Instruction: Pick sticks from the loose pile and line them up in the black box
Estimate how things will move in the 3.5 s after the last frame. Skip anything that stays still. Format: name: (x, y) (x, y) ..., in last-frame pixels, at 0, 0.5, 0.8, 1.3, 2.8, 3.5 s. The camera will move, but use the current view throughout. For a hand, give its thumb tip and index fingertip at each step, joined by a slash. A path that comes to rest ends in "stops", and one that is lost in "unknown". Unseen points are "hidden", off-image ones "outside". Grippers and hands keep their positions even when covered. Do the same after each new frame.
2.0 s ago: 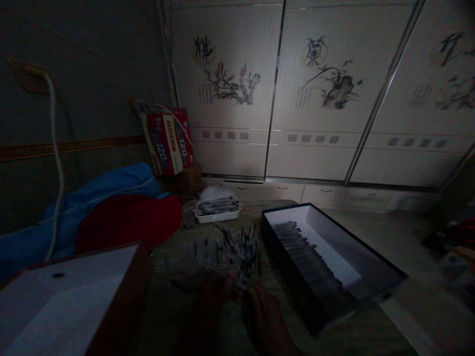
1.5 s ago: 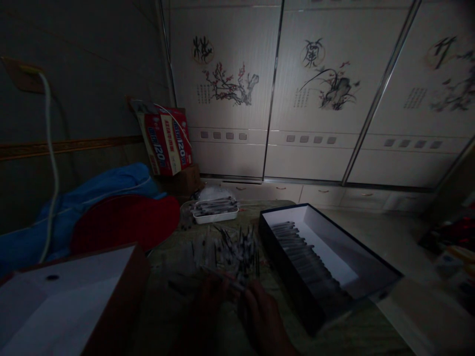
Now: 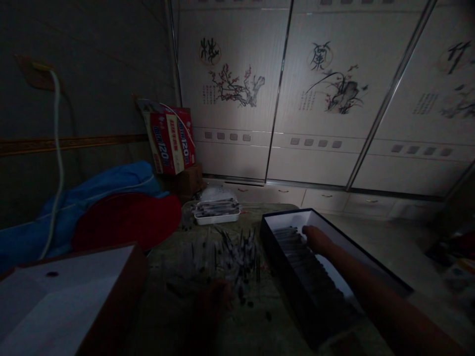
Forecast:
left hand: (231, 283)/(231, 294) (224, 279)/(227, 287) (202, 273)/(209, 274) stops
right hand: (298, 235)/(299, 229) (305, 233)/(306, 227) (291, 240)/(284, 235) (244, 270)/(245, 260) (302, 239)/(302, 234) (316, 231)/(313, 232)

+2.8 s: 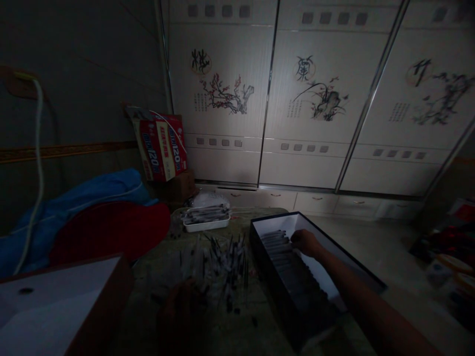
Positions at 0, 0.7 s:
right hand: (289, 242)/(289, 238) (301, 235)/(298, 236)

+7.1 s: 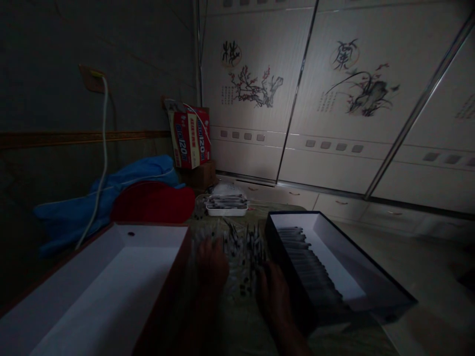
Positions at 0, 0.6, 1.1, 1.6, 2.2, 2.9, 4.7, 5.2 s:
translucent pen-like stick: hidden hidden (212, 240) (220, 259) (219, 257) (221, 260) stops
left hand: (219, 254)/(220, 239) (213, 244)/(214, 234) (214, 246)/(219, 234) (220, 255)/(216, 249) (224, 259)/(226, 255) (228, 265)/(233, 260) (224, 258)/(222, 262) (230, 262)/(232, 270)
right hand: (263, 271)/(262, 263) (263, 271)/(263, 261) (262, 275)/(261, 266) (254, 283)/(252, 280) (265, 273)/(263, 268) (288, 273)/(281, 272) (260, 288)/(250, 283) (256, 278)/(254, 276)

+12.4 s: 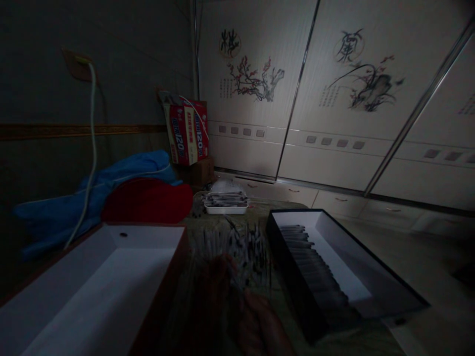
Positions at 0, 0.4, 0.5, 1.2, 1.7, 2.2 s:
translucent pen-like stick: (236, 279) (240, 275) (247, 261) (298, 232) hidden hidden
right hand: (248, 292)/(251, 313) (247, 288)/(243, 295) (261, 284)/(254, 285) (310, 241)/(305, 245) (288, 253)/(280, 248) (229, 291)/(223, 279)

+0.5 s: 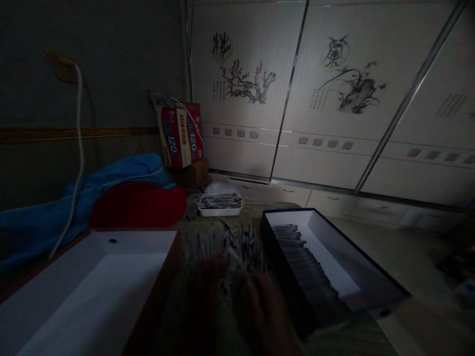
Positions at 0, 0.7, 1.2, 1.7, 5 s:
translucent pen-like stick: (239, 262) (291, 232) hidden hidden hidden
left hand: (217, 261)/(221, 260) (204, 264)/(212, 264) (198, 265)/(208, 263) (182, 273)/(184, 267) (208, 273)/(205, 273)
right hand: (253, 284)/(246, 286) (302, 240)/(297, 244) (278, 253)/(271, 248) (222, 294)/(216, 282) (244, 293)/(238, 294)

